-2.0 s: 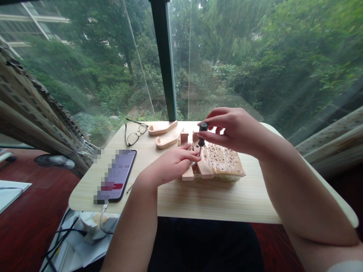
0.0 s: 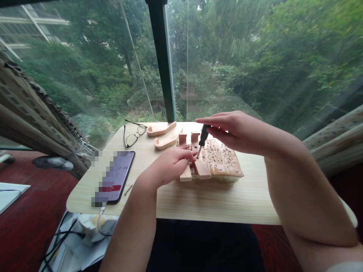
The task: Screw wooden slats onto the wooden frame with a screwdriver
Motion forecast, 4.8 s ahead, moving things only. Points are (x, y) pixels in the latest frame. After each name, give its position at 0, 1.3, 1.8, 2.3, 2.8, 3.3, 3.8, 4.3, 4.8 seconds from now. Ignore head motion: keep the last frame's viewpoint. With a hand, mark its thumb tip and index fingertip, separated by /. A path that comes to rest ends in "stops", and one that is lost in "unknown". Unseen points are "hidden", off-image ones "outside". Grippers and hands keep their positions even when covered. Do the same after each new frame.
black-handled screwdriver: (203, 139) (203, 139) (203, 141) (202, 140) (202, 140) (200, 140) (214, 124) (237, 133) (229, 127)
right hand: (203, 130)/(198, 130) (209, 128)/(209, 134) (200, 129)/(194, 128) (198, 127)/(196, 124) (199, 128)/(195, 124) (200, 132)/(202, 132) (217, 102)/(232, 122) (239, 124)/(232, 132) (237, 130)/(235, 129)

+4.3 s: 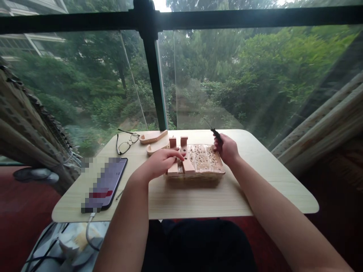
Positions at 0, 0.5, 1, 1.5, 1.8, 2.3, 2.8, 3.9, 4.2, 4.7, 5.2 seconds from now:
black-handled screwdriver: (217, 137) (210, 132) (216, 131) (213, 133) (221, 131) (221, 133) (218, 155) (212, 160) stops
curved wooden slat: (158, 147) (158, 147) (160, 146) (161, 136) (187, 125) (197, 140) (211, 158) (205, 161) (205, 159) (204, 158) (199, 159)
left hand: (176, 159)/(185, 162) (176, 156)/(183, 158) (156, 150)/(159, 142) (155, 142)/(157, 141) (174, 134)/(175, 131) (197, 146)/(198, 144) (202, 156)/(204, 154) (190, 154)/(204, 154) (184, 153)/(197, 151) (144, 160)/(158, 159) (143, 171)/(148, 170)
right hand: (218, 129)/(214, 136) (217, 134)/(215, 133) (219, 133)/(217, 134) (218, 134)/(215, 135) (223, 134)/(222, 137) (225, 133)/(221, 138) (204, 153)/(212, 149) (201, 159)/(210, 155) (202, 156)/(210, 154) (201, 158)/(210, 156) (199, 156)/(208, 154)

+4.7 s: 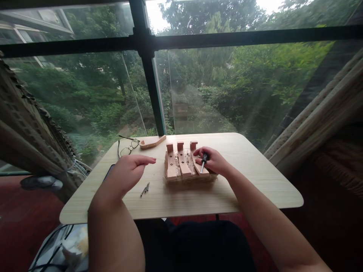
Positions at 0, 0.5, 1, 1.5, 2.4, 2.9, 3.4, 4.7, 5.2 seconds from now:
black-handled screwdriver: (204, 159) (205, 160) (202, 159) (203, 159) (215, 149) (199, 150) (199, 159) (199, 147) (197, 148)
curved wooden slat: (197, 160) (193, 161) (187, 161) (188, 161) (192, 161) stops
small metal screw: (146, 188) (146, 188) hidden hidden hidden (182, 143) (184, 145) (190, 153) (190, 153)
left hand: (145, 164)/(156, 162) (144, 174)/(148, 173) (148, 187)/(144, 188) (149, 176)/(150, 177) (162, 153)/(160, 153) (186, 143)/(182, 144) (189, 146)/(185, 148) (184, 152)/(184, 158) (184, 153)/(185, 157)
right hand: (196, 160)/(203, 158) (194, 158)/(202, 157) (190, 160)/(199, 158) (191, 160)/(199, 158) (195, 151)/(205, 155) (180, 147)/(193, 147) (182, 153)/(193, 153) (190, 151)/(195, 150) (188, 152)/(194, 150)

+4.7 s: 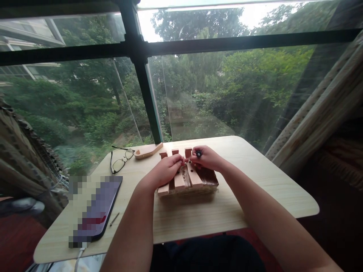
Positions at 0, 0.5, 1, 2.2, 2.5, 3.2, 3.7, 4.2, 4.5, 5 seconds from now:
black-handled screwdriver: (199, 154) (197, 155) (196, 153) (195, 141) (194, 143) (193, 142) (192, 143) (192, 142) (194, 142) (195, 141)
right hand: (190, 159)/(195, 158) (188, 159)/(194, 158) (183, 160)/(191, 160) (190, 134)/(196, 137) (190, 137)/(194, 139) (189, 135)/(195, 138) (186, 133)/(186, 134) (188, 133)/(188, 132) (194, 131)/(188, 129) (198, 132)/(193, 129)

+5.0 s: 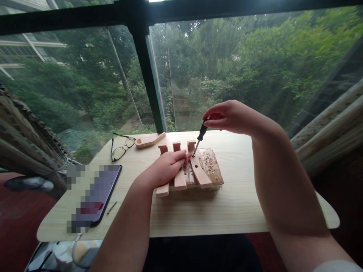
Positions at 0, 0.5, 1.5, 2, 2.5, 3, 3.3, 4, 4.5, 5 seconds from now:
left hand: (186, 159)/(186, 167) (186, 160)/(186, 167) (187, 159)/(187, 167) (187, 160)/(187, 167) (187, 159)/(188, 167) (187, 160)/(187, 167) (187, 160)/(187, 167) (188, 160)/(191, 162) (187, 159)/(191, 161) (187, 160)/(188, 165)
right hand: (205, 123)/(200, 120) (206, 123)/(202, 125) (202, 120)/(212, 129) (202, 126)/(211, 132) (198, 125)/(211, 135) (199, 128)/(206, 134) (195, 125)/(195, 123) (199, 126)/(200, 128) (197, 125)/(199, 128) (200, 128)/(204, 134)

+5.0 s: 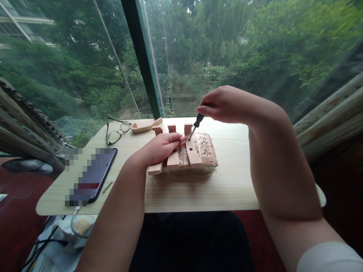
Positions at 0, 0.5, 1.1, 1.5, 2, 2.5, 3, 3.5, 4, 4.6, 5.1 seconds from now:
right hand: (196, 108)/(201, 115) (192, 112)/(205, 121) (189, 107)/(200, 112) (188, 109)/(199, 114) (199, 107)/(203, 119) (196, 105)/(197, 117) (193, 107)/(193, 108) (192, 107)/(195, 112) unknown

